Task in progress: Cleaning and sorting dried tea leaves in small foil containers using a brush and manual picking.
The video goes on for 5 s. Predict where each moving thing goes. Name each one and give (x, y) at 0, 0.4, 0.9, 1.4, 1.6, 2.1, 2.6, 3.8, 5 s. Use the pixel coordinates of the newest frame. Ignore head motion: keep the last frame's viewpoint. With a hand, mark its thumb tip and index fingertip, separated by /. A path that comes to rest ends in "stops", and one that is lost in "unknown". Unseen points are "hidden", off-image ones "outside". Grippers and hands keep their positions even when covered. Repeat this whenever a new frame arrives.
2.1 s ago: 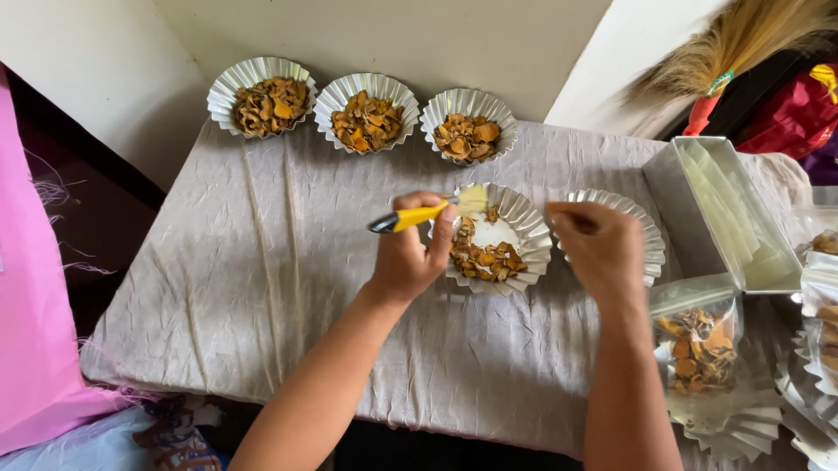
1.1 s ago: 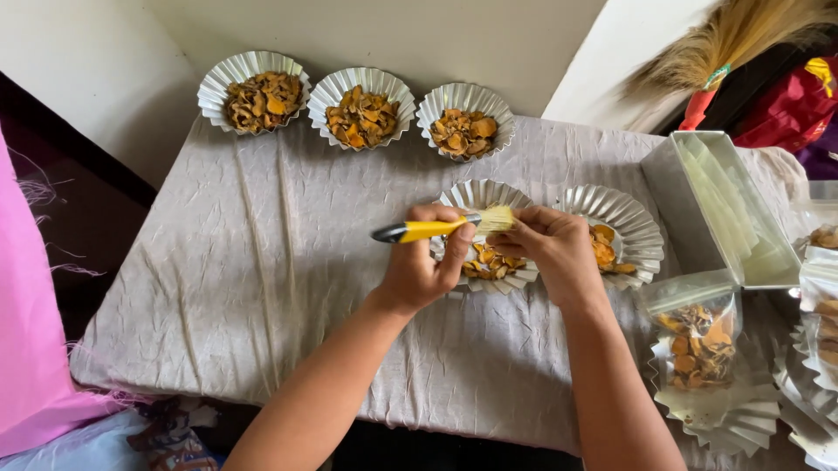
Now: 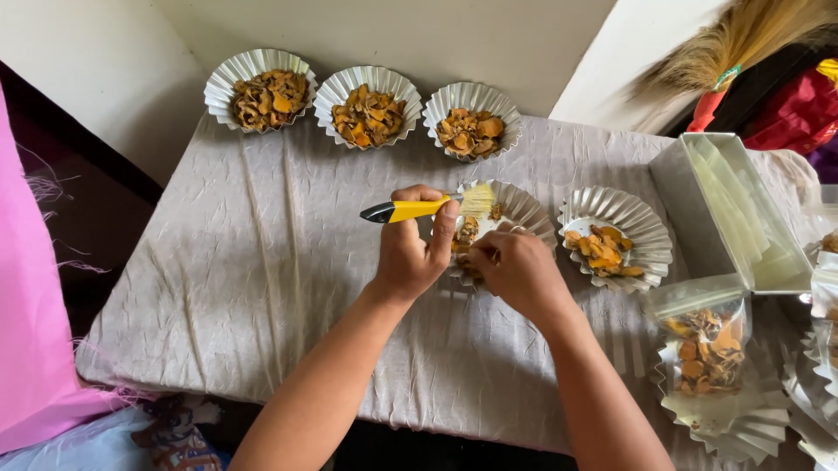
yellow-handled brush: (427, 208) (446, 216) (439, 211) (441, 210) (439, 210) (460, 234) (438, 210) (473, 224) (441, 218)
left hand: (455, 207)/(440, 199) (472, 219)/(460, 210) (465, 214)/(451, 205) (465, 216)/(451, 202) (462, 214)/(450, 204) (487, 230)/(475, 221) (462, 214)/(451, 201) (490, 231)/(482, 217) (472, 222)/(458, 211)
right hand: (476, 255)/(478, 255) (530, 227)/(529, 229) (573, 233)/(575, 227) (489, 258)/(488, 249) (489, 254)/(490, 245) (518, 224)/(541, 186) (613, 227)/(621, 215) (529, 220)/(530, 220) (510, 239)/(509, 234)

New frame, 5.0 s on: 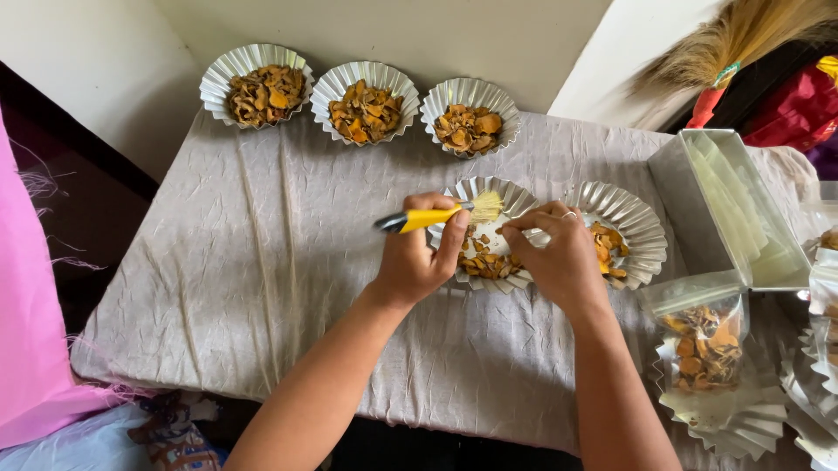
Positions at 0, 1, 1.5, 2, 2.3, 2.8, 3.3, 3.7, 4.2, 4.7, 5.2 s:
yellow-handled brush: (437, 216) (444, 216) (444, 214) (445, 229) (436, 214) (434, 209) (431, 216) (440, 235) (433, 210) (432, 208) (426, 215)
right hand: (508, 237)/(507, 231) (579, 227)/(587, 218) (506, 261)/(507, 255) (510, 219)/(521, 215) (580, 218)/(587, 217) (494, 261)/(493, 250) (498, 238)/(494, 226) (519, 216)/(518, 210) (604, 232)/(595, 227) (511, 263)/(522, 259) (515, 223)/(513, 228)

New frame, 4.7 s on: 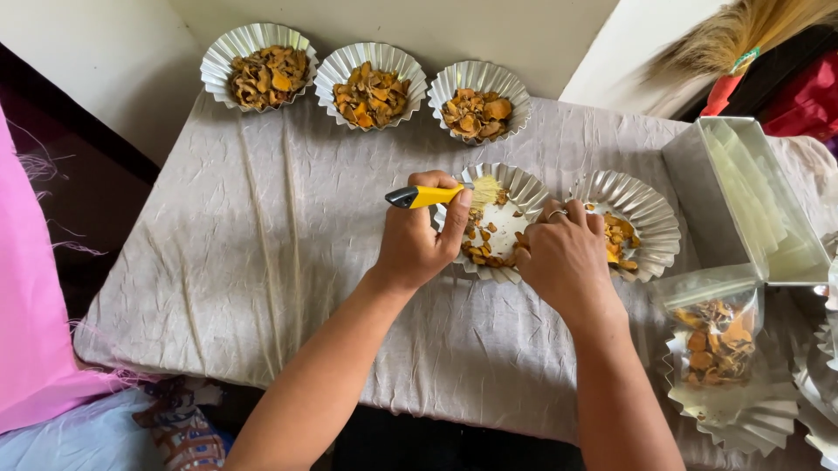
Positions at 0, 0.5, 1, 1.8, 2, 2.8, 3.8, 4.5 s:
yellow-handled brush: (441, 195) (435, 201) (469, 215) (439, 194) (439, 193) (442, 202) (431, 186) (437, 183)
left hand: (471, 198)/(456, 185) (470, 201)/(458, 191) (493, 220)/(482, 210) (468, 195)/(453, 184) (468, 194)/(453, 184) (476, 201)/(462, 191) (461, 190)/(446, 177) (463, 191)/(450, 183)
right hand: (520, 252)/(531, 249) (526, 212)/(524, 217) (541, 196)/(535, 206) (479, 259)/(477, 249) (484, 251)/(487, 244) (525, 208)/(517, 199) (490, 239)/(499, 236) (532, 200)/(525, 188)

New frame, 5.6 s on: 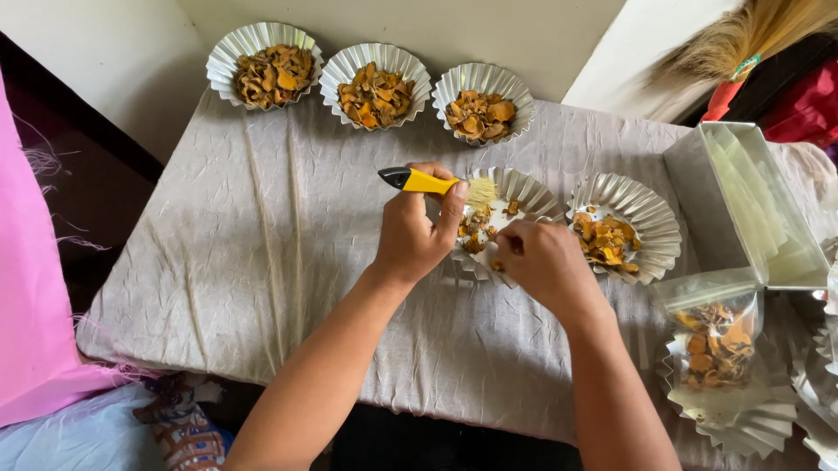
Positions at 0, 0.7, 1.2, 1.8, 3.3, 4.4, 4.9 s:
yellow-handled brush: (436, 184) (465, 217) (462, 210) (434, 186) (437, 190) (440, 220) (481, 210)
dried orange slice: hidden hidden hidden hidden hidden (500, 211) (527, 192)
left hand: (466, 189)/(450, 178) (492, 218)/(479, 205) (488, 211)/(478, 201) (457, 190)/(447, 177) (461, 193)/(451, 179) (480, 215)/(468, 202) (496, 219)/(491, 206)
right hand: (496, 248)/(499, 247) (529, 212)/(522, 214) (527, 212)/(534, 191) (584, 217)/(593, 197) (627, 218)/(621, 226) (514, 211)/(512, 206) (539, 201)/(541, 194)

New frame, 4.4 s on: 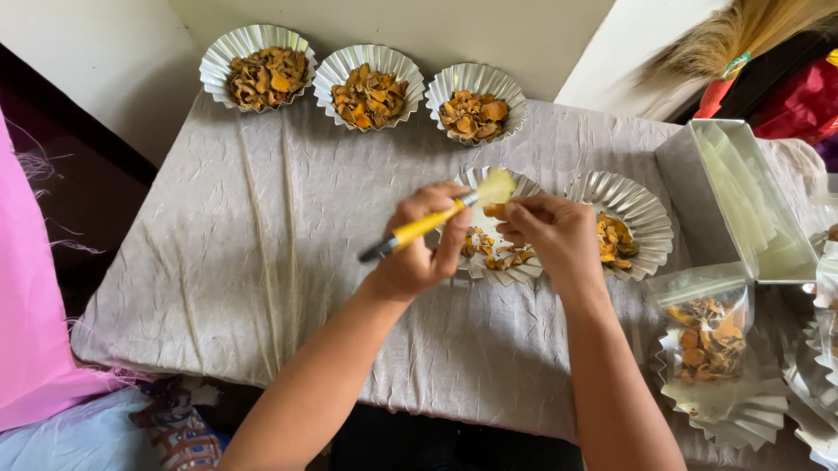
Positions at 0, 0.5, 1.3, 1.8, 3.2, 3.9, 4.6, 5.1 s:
yellow-handled brush: (435, 220) (476, 210) (433, 188) (424, 202) (426, 186) (428, 188) (482, 226) (453, 200)
dried orange slice: (495, 211) (521, 191) hidden hidden hidden hidden hidden hidden
left hand: (474, 214)/(462, 202) (490, 218)/(485, 206) (459, 191)/(445, 179) (462, 202)/(446, 189) (452, 187)/(440, 174) (454, 189)/(441, 179) (491, 230)/(493, 217) (472, 204)/(464, 192)
right hand: (508, 210)/(507, 205) (532, 200)/(535, 193) (465, 242)/(467, 234) (512, 204)/(504, 200) (476, 258)/(473, 249) (485, 243)/(481, 235) (522, 205)/(521, 199) (612, 227)/(612, 211)

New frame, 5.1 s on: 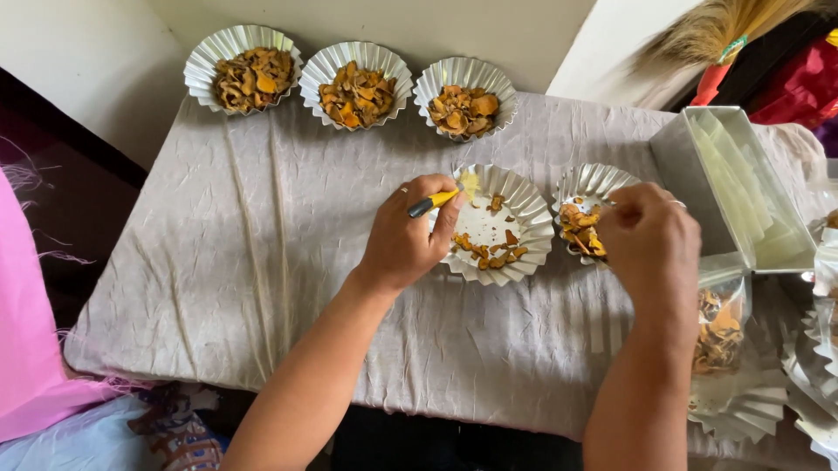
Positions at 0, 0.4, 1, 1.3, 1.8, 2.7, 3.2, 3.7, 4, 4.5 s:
yellow-handled brush: (443, 198) (441, 196) (407, 197) (422, 196) (432, 197) (424, 193) (446, 203) (440, 194) (434, 190) (427, 189)
dried orange slice: hidden hidden hidden hidden hidden hidden (505, 198) (607, 206) hidden hidden
right hand: (606, 220)/(606, 204) (493, 265)/(500, 267) (525, 194)/(513, 198) (520, 190)/(511, 199) (604, 211)/(615, 227) (494, 234)/(497, 218) (513, 201)/(513, 188) (618, 209)/(611, 197) (525, 212)/(522, 196) (500, 209)/(497, 203)

